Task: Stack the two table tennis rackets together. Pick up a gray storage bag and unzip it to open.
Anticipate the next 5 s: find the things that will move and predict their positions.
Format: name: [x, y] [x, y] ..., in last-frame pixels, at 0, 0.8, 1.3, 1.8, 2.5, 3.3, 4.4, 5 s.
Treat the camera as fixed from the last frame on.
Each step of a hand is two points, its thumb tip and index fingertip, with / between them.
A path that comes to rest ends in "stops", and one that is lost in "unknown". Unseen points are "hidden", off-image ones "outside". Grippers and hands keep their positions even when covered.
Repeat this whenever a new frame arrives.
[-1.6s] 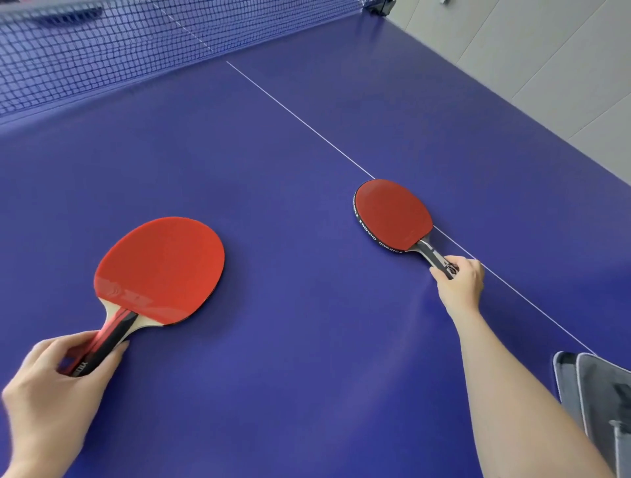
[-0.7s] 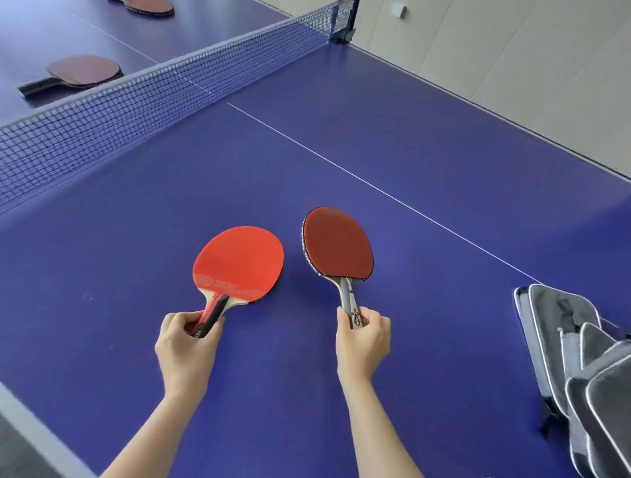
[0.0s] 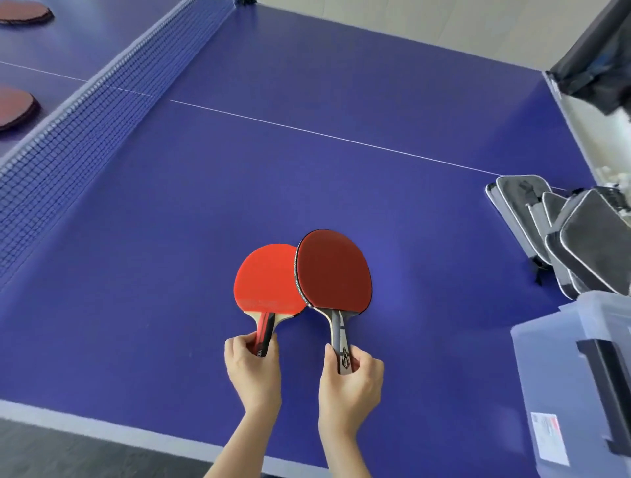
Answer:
bright red racket with red-and-black handle: [270, 288] [283, 298] [284, 298] [282, 297] [222, 288] [104, 295] [103, 288] [103, 288]
dark red racket with gray handle: [334, 283] [289, 297] [288, 295] [283, 295] [220, 286] [96, 293] [97, 284] [97, 284]
left hand: [271, 333]/[264, 342] [286, 347]/[291, 357] [287, 344]/[285, 344] [274, 342]/[269, 335] [200, 334]/[201, 325] [36, 344]/[51, 334] [60, 336]/[53, 293] [241, 304]/[243, 251]
right hand: [326, 346]/[342, 349] [276, 357]/[290, 362] [293, 366]/[303, 353] [309, 293]/[320, 292] [244, 283]/[256, 282] [109, 293]/[127, 297] [142, 319]/[172, 293] [304, 333]/[334, 302]

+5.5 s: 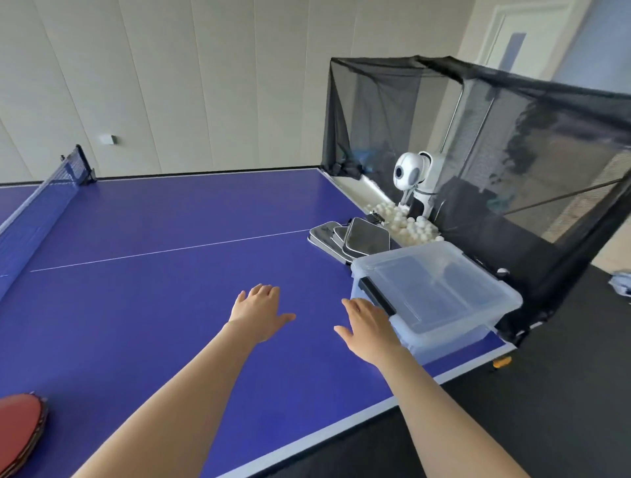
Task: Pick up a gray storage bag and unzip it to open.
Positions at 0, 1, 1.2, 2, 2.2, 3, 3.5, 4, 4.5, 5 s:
gray zippered storage bag with white piping: [367, 238] [367, 238] [367, 238] [367, 238] [368, 242] [360, 225] [321, 209] [225, 287] [180, 340] [125, 308]
left hand: [293, 311]/[277, 287] [375, 244]/[356, 236] [371, 237]/[354, 231] [358, 231]/[340, 233] [355, 234]/[337, 234] [348, 228]/[332, 228] [311, 218]/[292, 219] [213, 323]/[189, 322] [135, 354]/[114, 345] [115, 315]/[98, 293]
right hand: [336, 321]/[344, 296] [419, 252]/[426, 237] [417, 242]/[422, 230] [392, 232]/[398, 235] [387, 236]/[394, 240] [373, 223]/[378, 217] [334, 206]/[337, 193] [249, 275]/[251, 246] [210, 322]/[208, 285] [134, 249]/[127, 244]

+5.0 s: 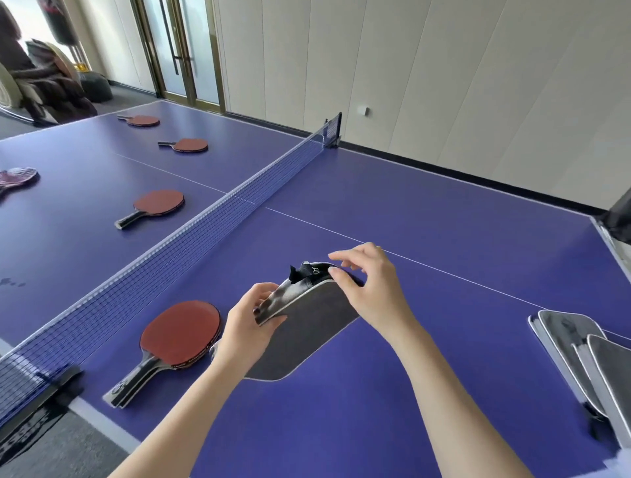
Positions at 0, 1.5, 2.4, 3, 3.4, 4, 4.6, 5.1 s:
gray zippered storage bag with white piping: [294, 323] [273, 302] [312, 307] [330, 297] [337, 301] [323, 335] [326, 383] [341, 390]
left hand: [284, 317]/[281, 293] [268, 266]/[271, 244] [293, 264]/[293, 246] [298, 267]/[285, 257] [305, 279]/[289, 275] [294, 305]/[287, 292] [321, 350]/[303, 324] [346, 373]/[344, 344]
right hand: [332, 268]/[328, 257] [375, 271]/[375, 276] [372, 373]/[369, 372] [342, 409]/[344, 404] [295, 392]/[298, 390] [396, 374]/[404, 366] [369, 380]/[354, 393] [369, 386]/[357, 394]

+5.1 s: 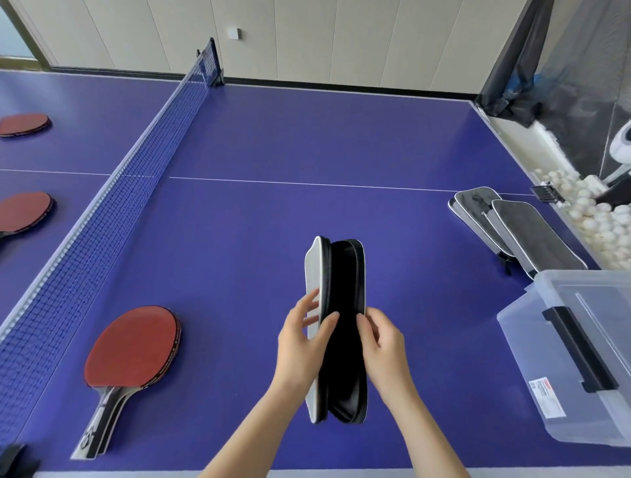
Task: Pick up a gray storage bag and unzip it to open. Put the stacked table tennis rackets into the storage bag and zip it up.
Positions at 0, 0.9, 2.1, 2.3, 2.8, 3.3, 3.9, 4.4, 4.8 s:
bright red racket with red-and-black handle: [130, 362] [130, 362] [130, 362] [130, 362] [130, 360] [135, 357] [244, 338] [363, 351] [367, 351]
dark red racket with gray handle: [128, 357] [128, 357] [128, 357] [128, 357] [129, 357] [134, 355] [244, 335] [365, 349] [369, 348]
gray zippered storage bag with white piping: [336, 330] [325, 367] stops
left hand: [335, 313]/[323, 288] [242, 356]/[238, 340] [150, 360]/[123, 346] [110, 364]/[83, 353] [111, 350]/[96, 340] [123, 352]/[104, 340] [229, 327]/[211, 314] [347, 348]/[324, 333] [350, 346]/[328, 333]
right hand: [358, 315]/[351, 327] [413, 352]/[406, 355] [305, 339]/[315, 323] [237, 347]/[249, 328] [151, 354]/[179, 342] [154, 351]/[182, 337] [266, 335]/[286, 320] [385, 347]/[397, 332] [386, 346]/[393, 337]

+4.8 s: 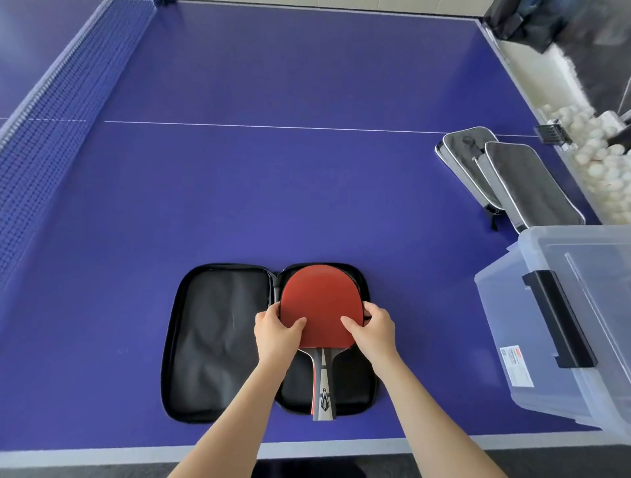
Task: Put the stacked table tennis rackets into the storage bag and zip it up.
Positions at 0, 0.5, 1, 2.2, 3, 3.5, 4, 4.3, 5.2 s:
gray zippered storage bag with white piping: [272, 341] [272, 341] [272, 341] [301, 347] [330, 335] [334, 335] [338, 338] [332, 325] [287, 245]
left hand: [302, 316]/[280, 301] [304, 313]/[279, 300] [252, 322]/[227, 308] [288, 388]/[272, 334] [290, 317]/[266, 313] [309, 313]/[287, 318] [321, 320]/[304, 319] [314, 311]/[296, 310] [272, 241]/[252, 257]
right hand: [342, 315]/[353, 304] [342, 311]/[355, 301] [357, 318]/[373, 306] [285, 319]/[281, 306] [376, 331]/[374, 321] [381, 334]/[368, 325] [385, 332]/[371, 323] [391, 330]/[400, 316] [313, 336]/[317, 343]

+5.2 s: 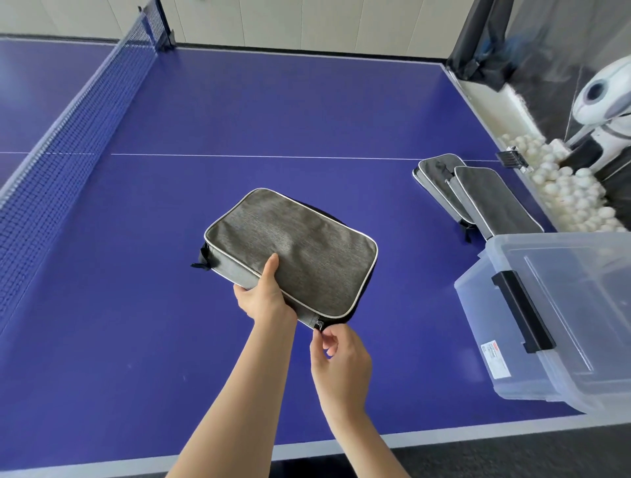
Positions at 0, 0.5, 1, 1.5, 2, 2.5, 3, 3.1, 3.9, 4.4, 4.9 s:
gray zippered storage bag with white piping: [291, 256] [283, 256] [280, 244] [271, 268] [267, 317] [265, 322] [266, 318] [266, 318] [267, 317] [266, 319] [270, 324]
left hand: [278, 253]/[260, 268] [268, 252]/[249, 263] [266, 242]/[246, 254] [258, 270]/[239, 277] [252, 315]/[237, 323] [253, 339]/[209, 334] [305, 404]/[312, 330] [303, 402]/[312, 329] [308, 391]/[313, 331] [310, 389]/[315, 332] [227, 318]/[189, 336]
right hand: [317, 335]/[321, 340] [342, 336]/[349, 342] [358, 293]/[367, 304] [341, 315]/[351, 328] [320, 371]/[330, 382] [311, 384]/[321, 393] [313, 383]/[322, 390] [314, 384]/[322, 390] [345, 321]/[352, 328] [316, 291]/[323, 295] [309, 292]/[314, 292]

